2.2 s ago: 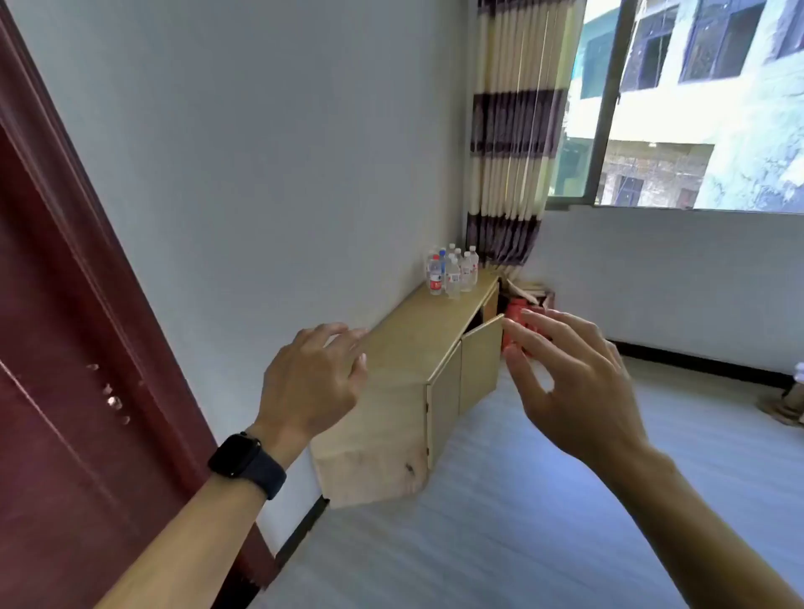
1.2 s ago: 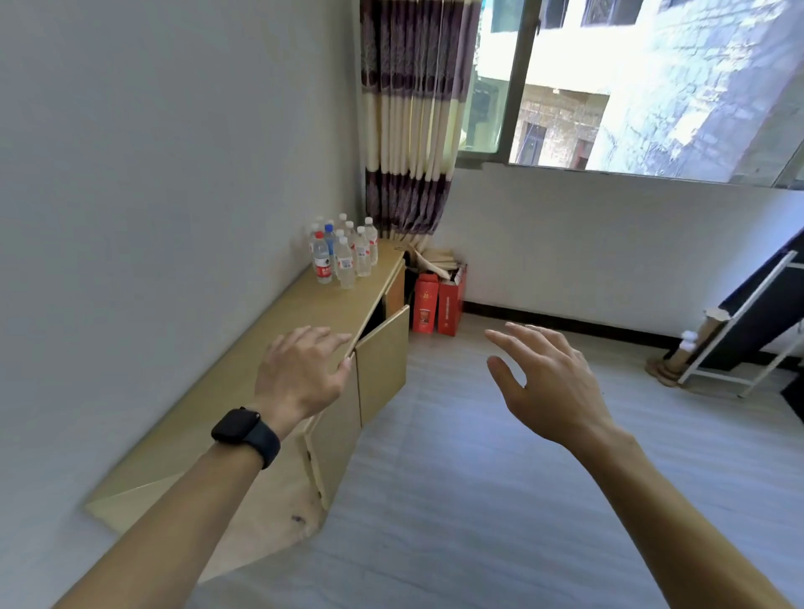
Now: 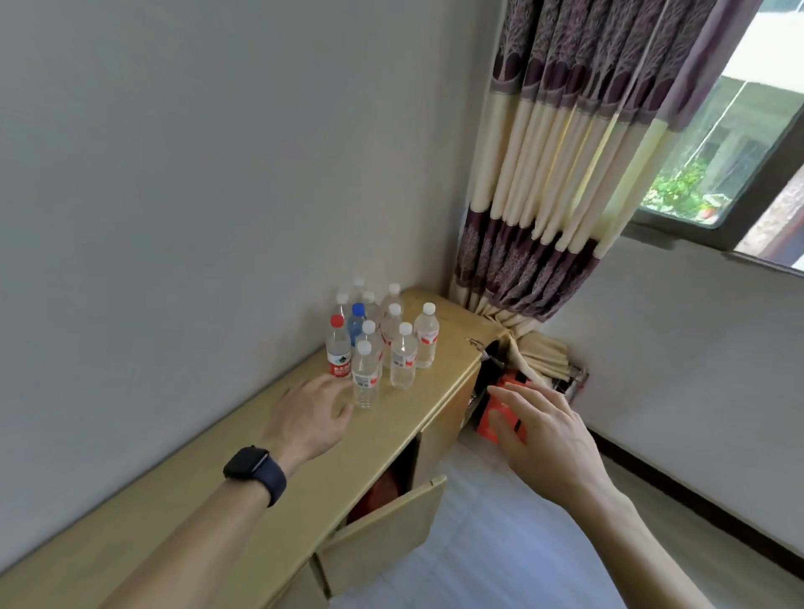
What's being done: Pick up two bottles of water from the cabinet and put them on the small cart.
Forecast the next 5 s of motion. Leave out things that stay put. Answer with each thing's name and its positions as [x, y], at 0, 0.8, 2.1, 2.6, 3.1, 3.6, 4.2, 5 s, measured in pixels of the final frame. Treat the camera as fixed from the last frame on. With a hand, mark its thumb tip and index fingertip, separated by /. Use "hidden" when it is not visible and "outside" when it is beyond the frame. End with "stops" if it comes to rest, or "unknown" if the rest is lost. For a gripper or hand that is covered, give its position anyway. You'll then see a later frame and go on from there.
white-capped water bottle with red label: [364, 375] [369, 367] [523, 433] outside outside hidden hidden hidden
white-capped water bottle with red label: [403, 357] [397, 357] [588, 479] outside hidden hidden hidden hidden
left hand: [352, 402]/[357, 379] [368, 347]/[368, 332] [552, 405]/[539, 394] outside unknown
right hand: [494, 412]/[489, 391] [391, 324]/[401, 319] [621, 443]/[634, 453] outside unknown

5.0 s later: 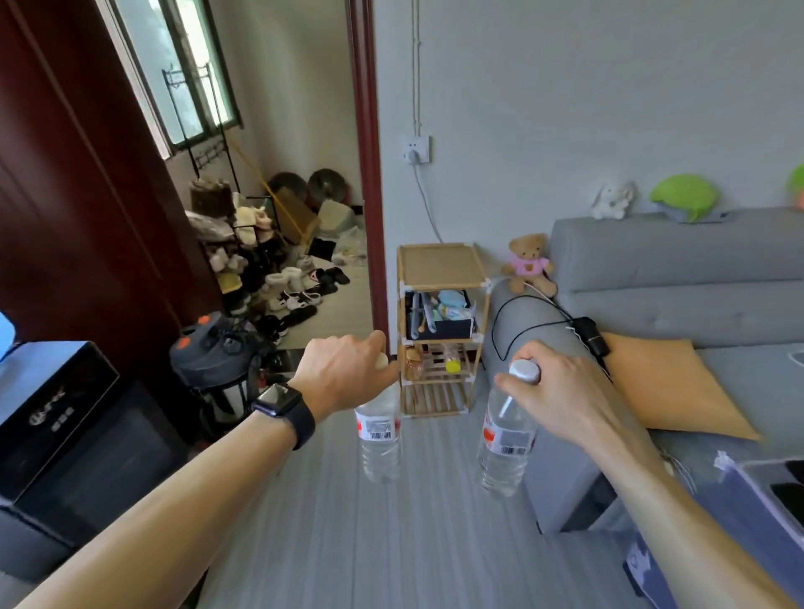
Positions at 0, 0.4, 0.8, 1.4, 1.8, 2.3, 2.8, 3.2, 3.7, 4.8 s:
white-capped water bottle with red label: [379, 429] [427, 281] [436, 241] [447, 200] [458, 187] stops
white-capped water bottle with red label: [509, 431] [503, 278] [489, 238] [480, 199] [473, 189] [467, 188] [467, 190] [468, 193] stops
left hand: [395, 354]/[369, 354] [419, 269]/[401, 270] [433, 245]/[420, 246] [446, 215]/[436, 218] [452, 206]/[446, 208] [453, 210]/[450, 206] [451, 216]/[452, 205] [456, 216]/[451, 209] stops
right hand: [501, 374]/[522, 373] [497, 280]/[509, 277] [487, 243]/[499, 244] [482, 213]/[488, 213] [470, 208]/[477, 210] [461, 206]/[465, 207] [464, 207]/[473, 207] [462, 209]/[469, 210] [463, 216]/[466, 212] [461, 222]/[465, 215]

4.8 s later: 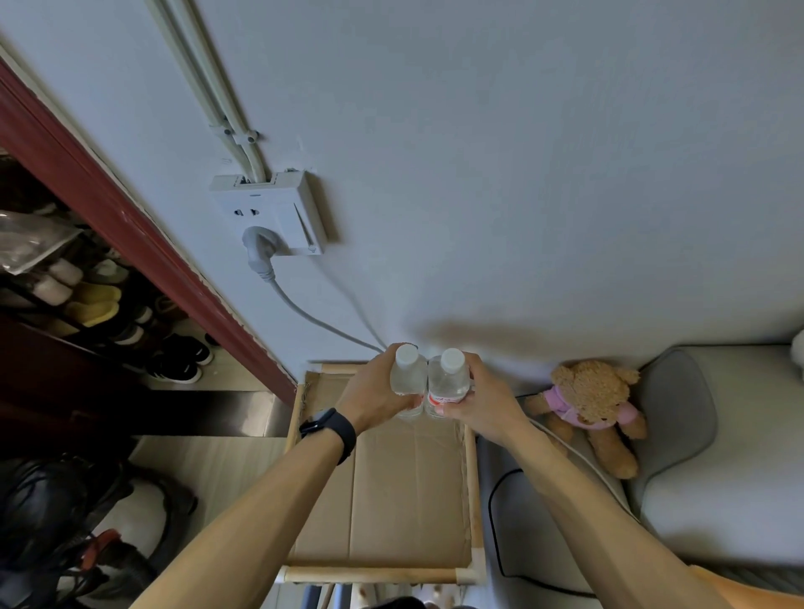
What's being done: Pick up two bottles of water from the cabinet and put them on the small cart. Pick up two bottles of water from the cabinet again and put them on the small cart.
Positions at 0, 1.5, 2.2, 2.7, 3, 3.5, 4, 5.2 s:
left hand: [424, 396]/[414, 348] [413, 418]/[381, 389] [242, 580]/[225, 545] unknown
right hand: [429, 406]/[447, 358] [436, 416]/[454, 383] [317, 512]/[305, 497] unknown

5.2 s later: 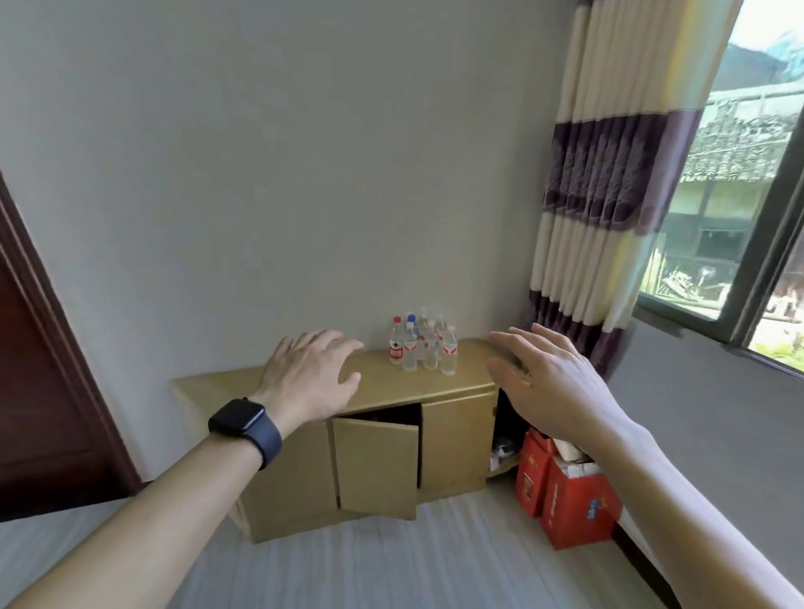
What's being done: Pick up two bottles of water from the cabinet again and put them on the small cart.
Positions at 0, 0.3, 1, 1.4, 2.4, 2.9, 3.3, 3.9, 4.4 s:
white-capped water bottle with red label: [410, 348] [410, 348] [410, 348] [410, 348] [408, 355] [430, 375] [473, 446] outside hidden
white-capped water bottle with red label: [448, 350] [448, 350] [448, 350] [448, 350] [441, 358] [449, 400] [470, 473] outside hidden
left hand: [360, 368]/[363, 337] [386, 340]/[386, 321] [394, 326]/[395, 318] [408, 313]/[408, 308] [411, 329]/[412, 327] [438, 349]/[443, 349] [479, 409]/[488, 410] outside unknown
right hand: [493, 359]/[490, 328] [479, 321]/[479, 303] [444, 319]/[447, 314] [443, 309]/[457, 309] [438, 329]/[448, 333] [456, 365]/[461, 371] [471, 417]/[472, 434] outside unknown

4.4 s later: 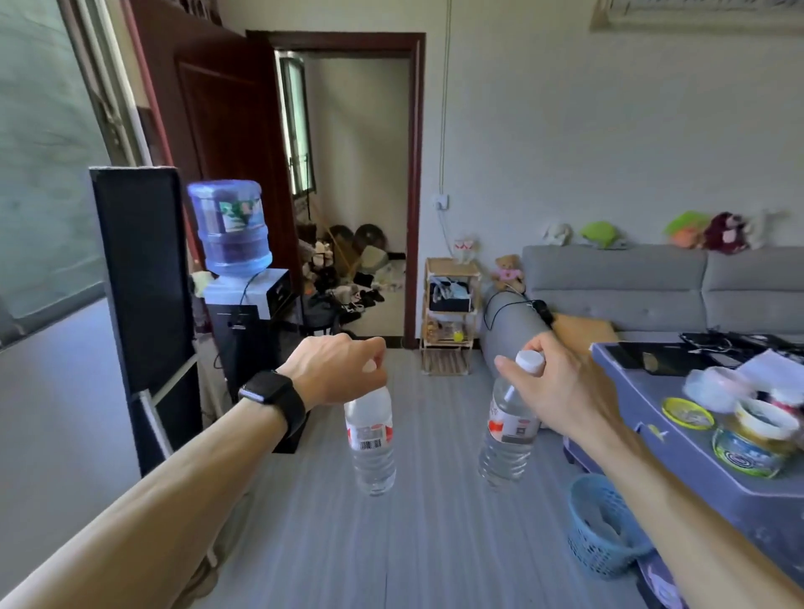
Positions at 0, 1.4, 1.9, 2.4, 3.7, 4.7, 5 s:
white-capped water bottle with red label: [371, 434] [410, 265] [421, 252] [425, 239] [438, 242] stops
white-capped water bottle with red label: [511, 423] [463, 266] [465, 251] [461, 237] [447, 243] stops
left hand: [385, 363]/[375, 360] [421, 243]/[416, 243] [428, 234]/[424, 234] [429, 224]/[426, 224] [440, 232]/[436, 232] stops
right hand: [501, 355]/[530, 362] [461, 244]/[468, 244] [462, 233]/[466, 232] [460, 221]/[464, 222] [446, 230]/[450, 231] stops

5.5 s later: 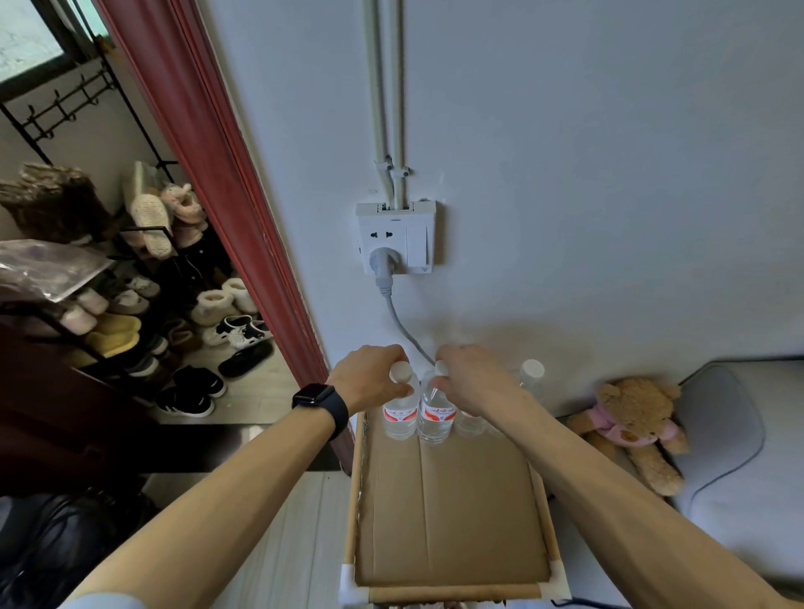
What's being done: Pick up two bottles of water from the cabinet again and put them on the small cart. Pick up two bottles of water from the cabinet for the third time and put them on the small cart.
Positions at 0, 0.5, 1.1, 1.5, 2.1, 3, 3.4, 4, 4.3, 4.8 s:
left hand: [415, 386]/[404, 363] [422, 389]/[417, 367] [417, 399]/[410, 355] [412, 393]/[409, 363] [356, 467]/[349, 421] unknown
right hand: [434, 371]/[440, 359] [443, 369]/[447, 360] [437, 375]/[438, 351] [447, 375]/[442, 351] [484, 497]/[478, 476] unknown

